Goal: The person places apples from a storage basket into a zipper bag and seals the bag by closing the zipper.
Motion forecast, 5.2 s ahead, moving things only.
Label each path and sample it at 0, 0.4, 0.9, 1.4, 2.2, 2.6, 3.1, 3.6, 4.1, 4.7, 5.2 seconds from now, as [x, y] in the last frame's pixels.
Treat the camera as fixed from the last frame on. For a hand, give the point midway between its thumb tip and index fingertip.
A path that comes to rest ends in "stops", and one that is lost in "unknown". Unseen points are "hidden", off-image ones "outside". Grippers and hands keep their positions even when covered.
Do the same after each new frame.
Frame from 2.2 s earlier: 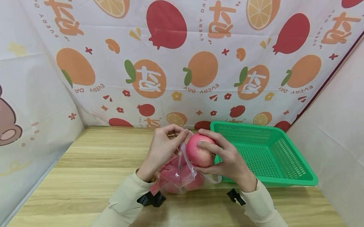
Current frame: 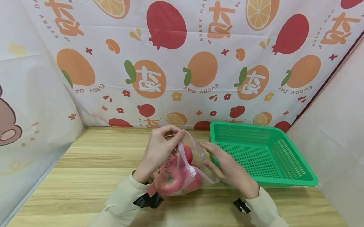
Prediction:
clear zipper bag of apples: [181, 169] [180, 169] [178, 169] [174, 169] [177, 170] [182, 165] [189, 161] [191, 160] [190, 159] [193, 151] [193, 148]
left hand: [176, 134] [175, 136] [172, 136] [163, 135] [164, 139] [167, 141] [168, 149] [167, 160] [162, 156] [155, 141] [151, 134]
right hand: [191, 154] [193, 160] [194, 159] [195, 154] [203, 151] [211, 144] [219, 138] [221, 137] [222, 136] [224, 135] [225, 133]

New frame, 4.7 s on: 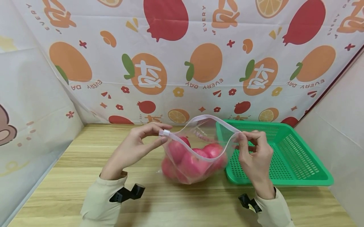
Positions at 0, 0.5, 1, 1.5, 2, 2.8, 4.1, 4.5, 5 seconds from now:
clear zipper bag of apples: [197, 152] [197, 149] [197, 158] [193, 165] [191, 161] [188, 159] [185, 163] stops
left hand: [156, 141] [152, 134] [150, 131] [148, 133] [147, 125] [149, 124] [154, 124] stops
right hand: [231, 134] [232, 132] [234, 133] [230, 135] [224, 129] [214, 123] [165, 112] [157, 123] [155, 126]

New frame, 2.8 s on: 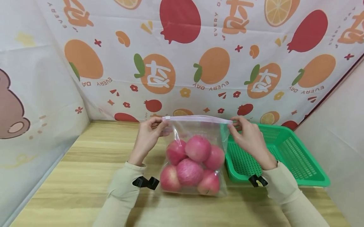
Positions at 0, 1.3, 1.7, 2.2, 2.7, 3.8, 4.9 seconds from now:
left hand: [158, 122] [165, 122] [165, 123] [165, 125] [165, 126] stops
right hand: [220, 123] [176, 111] [168, 121] [165, 124] [166, 125] [170, 128] [175, 129]

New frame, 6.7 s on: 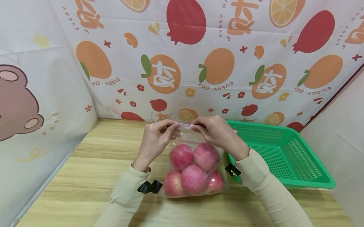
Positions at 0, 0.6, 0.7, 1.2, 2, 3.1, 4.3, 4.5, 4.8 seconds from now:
right hand: [182, 129] [183, 130] [183, 130] [184, 131] [184, 131] [188, 130] [189, 131] stops

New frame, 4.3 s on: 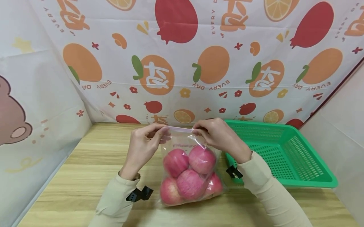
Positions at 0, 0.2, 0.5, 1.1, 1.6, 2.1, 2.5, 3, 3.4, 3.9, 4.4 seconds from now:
right hand: [184, 134] [184, 134] [185, 134] [186, 134] [187, 134] [189, 134] [190, 135] [192, 136] [193, 135] [194, 136] [196, 136]

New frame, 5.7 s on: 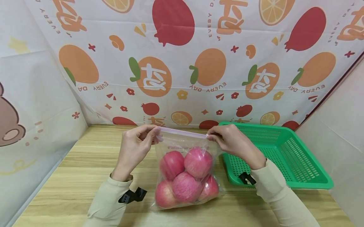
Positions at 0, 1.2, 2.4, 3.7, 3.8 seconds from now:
right hand: [198, 140] [203, 141] [207, 142] [215, 142] [215, 142]

